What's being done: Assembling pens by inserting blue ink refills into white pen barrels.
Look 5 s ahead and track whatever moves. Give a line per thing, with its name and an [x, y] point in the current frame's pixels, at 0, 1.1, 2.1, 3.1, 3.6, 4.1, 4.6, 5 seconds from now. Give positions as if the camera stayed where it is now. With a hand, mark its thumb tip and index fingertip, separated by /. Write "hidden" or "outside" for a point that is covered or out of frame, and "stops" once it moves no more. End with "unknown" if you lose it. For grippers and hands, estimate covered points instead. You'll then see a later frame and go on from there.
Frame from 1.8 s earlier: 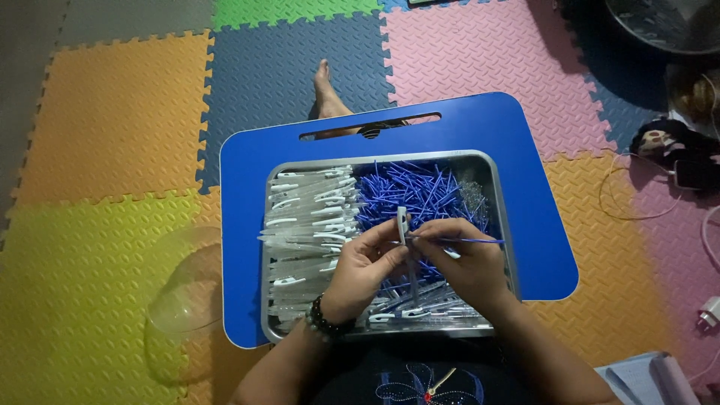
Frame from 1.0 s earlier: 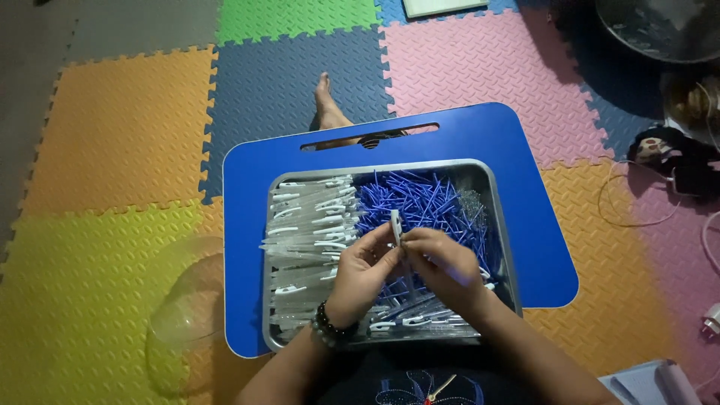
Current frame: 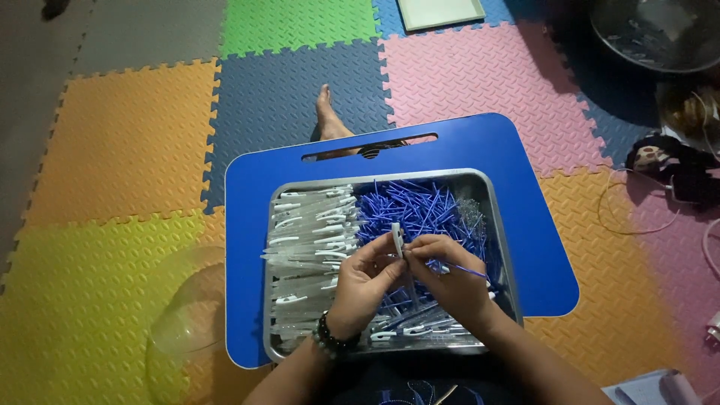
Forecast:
clear pen barrel with white clip: [405, 266] [416, 293] [402, 286] [379, 259] [348, 250] [298, 249] hidden hidden
blue ink refill: hidden hidden hidden hidden [416, 246] [465, 232] [508, 210] [517, 209]
left hand: [406, 266]/[404, 233] [419, 287]/[428, 252] [406, 266]/[411, 258] [389, 268]/[397, 256] [356, 257]/[366, 244] [297, 256]/[294, 239] [300, 292]/[322, 256] [393, 288]/[411, 276]
right hand: [407, 262]/[411, 253] [424, 236]/[427, 246] [418, 245]/[395, 250] [421, 256]/[393, 259] [434, 242]/[431, 242] [474, 217]/[456, 215] [497, 209]/[501, 211] [503, 215]/[503, 213]

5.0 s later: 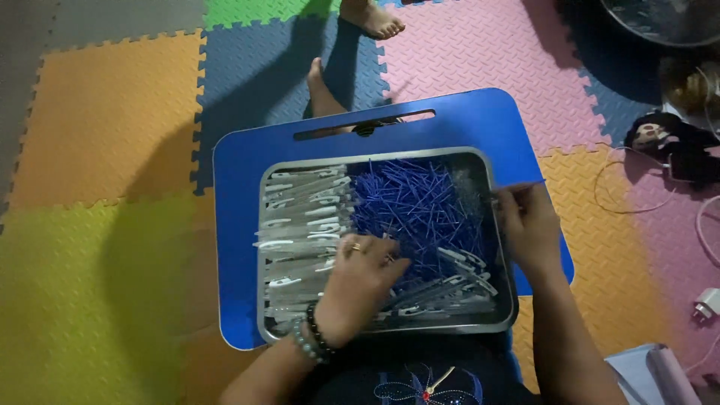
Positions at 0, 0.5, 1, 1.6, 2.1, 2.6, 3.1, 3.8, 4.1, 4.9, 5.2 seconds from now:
clear pen barrel with white clip: hidden [466, 269] [467, 269] [464, 272] [443, 257] [409, 260] [408, 257] [408, 255] [407, 255] [408, 265] [411, 272]
blue ink refill: [518, 188] hidden hidden hidden hidden [465, 221] [459, 227] [461, 251] [457, 264] hidden hidden
left hand: [389, 269]/[408, 257] [405, 259]/[415, 245] [416, 263]/[421, 249] [419, 266]/[431, 255] [425, 266]/[429, 244] [412, 257]/[415, 226] [412, 254]/[411, 222] [412, 256]/[410, 228] [412, 255]/[406, 230] [413, 263]/[416, 238] [416, 273]/[422, 246]
right hand: [503, 194]/[503, 193] [459, 266]/[461, 259] [460, 272]/[460, 259] [453, 274]/[456, 259] [494, 251]/[471, 235] [444, 229]/[445, 222] [432, 238]/[435, 229] [413, 245]/[423, 241] [406, 242]/[414, 244] [427, 215]/[416, 220] [427, 217]/[424, 225]

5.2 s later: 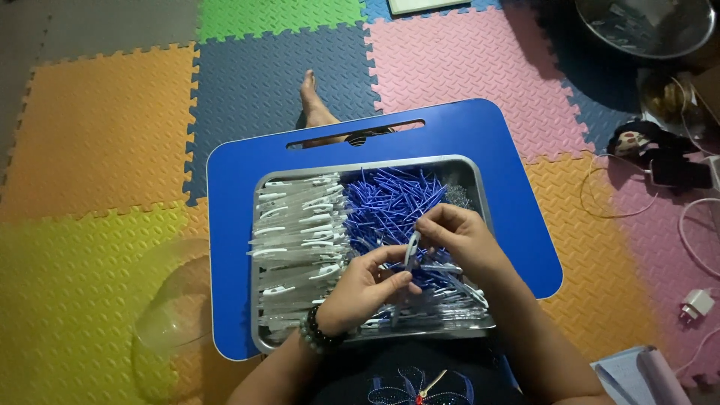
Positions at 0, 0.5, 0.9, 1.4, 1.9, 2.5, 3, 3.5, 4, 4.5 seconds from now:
clear pen barrel with white clip: [404, 276] [390, 293] [390, 295] [387, 291] [292, 256] hidden hidden hidden hidden hidden
clear pen barrel with white clip: hidden hidden hidden hidden hidden [433, 265] [425, 264] [403, 267] stops
blue ink refill: hidden [453, 203] [409, 240] [414, 239] [483, 194] hidden hidden [463, 245] [464, 239] [451, 248]
left hand: [409, 276]/[414, 250] [399, 289]/[408, 266] [401, 284]/[405, 240] [382, 271]/[401, 268] [294, 272]/[290, 261] [384, 271]/[381, 258] [399, 265]/[406, 251] [405, 279]/[404, 237] [409, 272]/[407, 240] [410, 272]/[406, 246]
right hand: [418, 221]/[416, 229] [477, 179]/[468, 182] [409, 235]/[401, 241] [419, 221]/[413, 230] [485, 190]/[484, 195] [465, 239]/[455, 238] [459, 266]/[453, 258] [438, 247]/[431, 243] [459, 236]/[447, 243] [417, 251]/[422, 248]

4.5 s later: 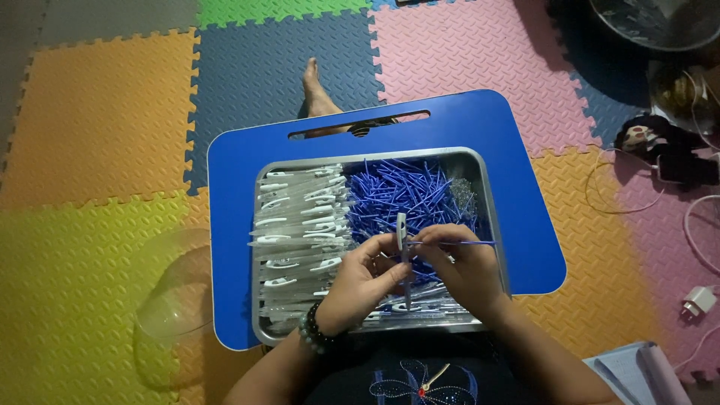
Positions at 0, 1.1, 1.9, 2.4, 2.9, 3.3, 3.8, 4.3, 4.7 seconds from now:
clear pen barrel with white clip: [405, 261] [394, 253] [402, 274] [394, 273] [365, 252] [387, 260] [394, 260] stops
blue ink refill: [453, 243] [440, 233] hidden hidden hidden hidden hidden hidden hidden
blue ink refill: hidden hidden hidden hidden [455, 226] [449, 223] [444, 241] [444, 249] [443, 254]
left hand: [412, 267]/[408, 240] [400, 264]/[397, 239] [408, 286]/[414, 254] [400, 287]/[410, 260] [368, 255]/[367, 225] [390, 264]/[387, 230] [401, 266]/[396, 234] stops
right hand: [418, 246]/[424, 243] [411, 241]/[426, 211] [418, 232]/[417, 237] [419, 227]/[412, 233] [437, 226]/[441, 225] [431, 228]/[431, 224] [400, 248]/[409, 240] [400, 249]/[408, 242] [395, 245]/[400, 243]

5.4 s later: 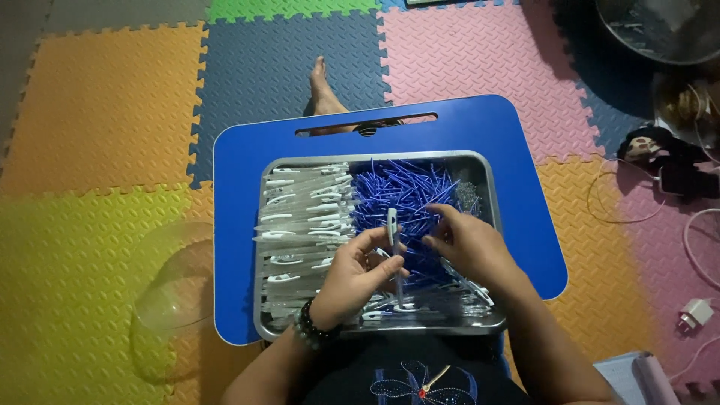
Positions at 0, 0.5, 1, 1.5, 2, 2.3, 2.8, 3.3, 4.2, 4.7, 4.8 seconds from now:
clear pen barrel with white clip: [396, 258] [404, 281] [397, 286] [395, 285] [393, 297] [391, 300] [275, 218] [306, 206] hidden hidden hidden
clear pen barrel with white clip: hidden hidden hidden hidden hidden hidden hidden hidden [407, 259] [395, 271] [398, 271]
blue ink refill: hidden hidden [431, 211] [405, 251] [415, 246] [415, 242] [510, 189] [504, 179] [409, 229] [452, 209] [459, 205]
left hand: [402, 260]/[400, 232] [412, 288]/[418, 254] [401, 284]/[409, 234] [399, 266]/[407, 259] [402, 274]/[410, 269] [399, 279]/[406, 273] [274, 235]/[280, 205] [295, 232]/[313, 205] [366, 251]/[369, 229] [400, 265]/[402, 236] [401, 266]/[404, 239]
right hand: [429, 241]/[428, 208] [428, 211]/[420, 215] [428, 212]/[418, 206] [406, 237]/[393, 250] [422, 230]/[407, 235] [426, 219]/[415, 227] [503, 185]/[492, 189] [501, 178]/[493, 182] [404, 255]/[400, 243] [463, 205]/[427, 213] [471, 207]/[433, 226]

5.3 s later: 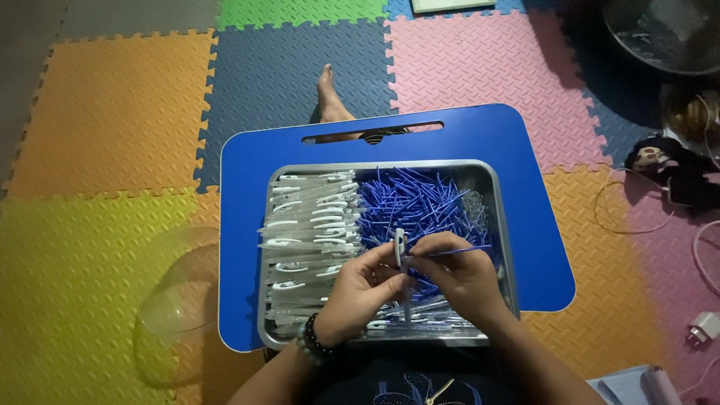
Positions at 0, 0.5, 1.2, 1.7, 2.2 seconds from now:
clear pen barrel with white clip: [404, 277] [402, 274] [397, 269] [408, 295] [397, 308]
blue ink refill: [450, 252] [443, 249] [436, 236] hidden hidden
left hand: [407, 281]/[410, 244] [407, 278]/[406, 243] [403, 270]/[396, 233] [413, 295]/[421, 261] [405, 310]/[417, 283]
right hand: [414, 264]/[415, 254] [409, 262]/[418, 250] [409, 249]/[418, 228] [413, 237]/[416, 244] [472, 184]/[460, 186]

